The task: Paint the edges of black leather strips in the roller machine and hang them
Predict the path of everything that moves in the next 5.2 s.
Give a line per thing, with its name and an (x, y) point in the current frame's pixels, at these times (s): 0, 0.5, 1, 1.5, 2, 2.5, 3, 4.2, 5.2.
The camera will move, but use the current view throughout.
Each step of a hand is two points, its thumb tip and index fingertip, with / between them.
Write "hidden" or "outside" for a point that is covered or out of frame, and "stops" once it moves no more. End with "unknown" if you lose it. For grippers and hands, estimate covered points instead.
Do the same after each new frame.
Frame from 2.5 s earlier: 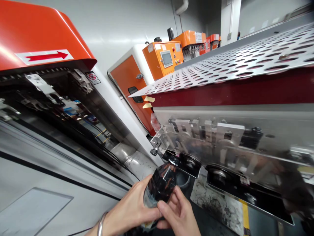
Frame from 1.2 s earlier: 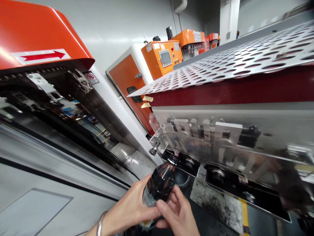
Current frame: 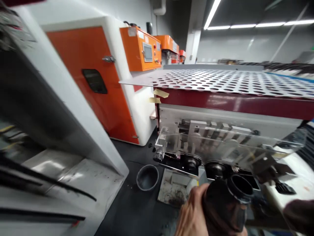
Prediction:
plastic bottle of black paint: (226, 211) (251, 228) (255, 231) (258, 234) outside outside (264, 235) (271, 235) (272, 235)
left hand: outside/(207, 185) outside/(253, 218) outside/(261, 226) outside outside outside outside/(273, 235) outside/(276, 229) outside/(277, 230)

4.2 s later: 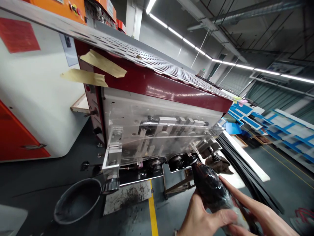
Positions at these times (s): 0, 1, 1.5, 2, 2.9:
plastic bottle of black paint: (217, 197) (217, 197) (218, 196) (217, 197) (209, 198)
right hand: (232, 226)/(222, 178) (234, 226)/(223, 178) (236, 226)/(224, 177) (231, 229)/(223, 181) (219, 225)/(212, 183)

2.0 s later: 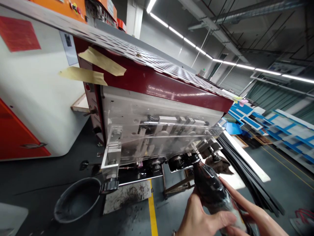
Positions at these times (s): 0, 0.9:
plastic bottle of black paint: (217, 197) (209, 198)
left hand: (233, 220)/(210, 191) (220, 220)/(202, 194)
right hand: (231, 229)/(223, 182) (219, 225)/(212, 183)

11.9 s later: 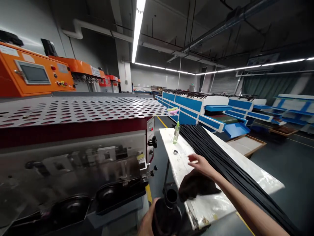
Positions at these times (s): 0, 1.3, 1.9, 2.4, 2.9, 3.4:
plastic bottle of black paint: (167, 216) (186, 188) (186, 188) (188, 191) (186, 179) (179, 143)
white bottle cap: (175, 152) (201, 157) (202, 158) (201, 160) (197, 150) (182, 128)
left hand: outside/(168, 204) (195, 198)/(187, 178) (195, 199)/(188, 177) (199, 202)/(191, 180) (195, 183)/(187, 164) (185, 144)/(178, 139)
right hand: (189, 164)/(188, 160) (200, 163)/(187, 149) (202, 165)/(186, 149) (201, 163)/(191, 165) (195, 152)/(192, 153) (195, 130)/(191, 126)

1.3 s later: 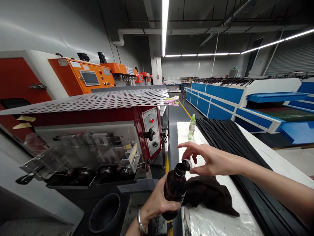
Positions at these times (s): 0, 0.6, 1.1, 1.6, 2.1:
plastic bottle of black paint: (174, 192) (175, 192) (175, 197) (177, 183) (186, 139)
white bottle cap: (187, 165) (185, 167) (180, 170) (182, 155) (189, 122)
left hand: (182, 208)/(180, 181) (182, 209)/(181, 181) (182, 215)/(183, 186) (186, 192)/(183, 166) (193, 142)/(186, 135)
right hand: (193, 171)/(177, 149) (191, 175)/(175, 150) (188, 172)/(175, 171) (184, 156)/(184, 155) (200, 127)/(199, 121)

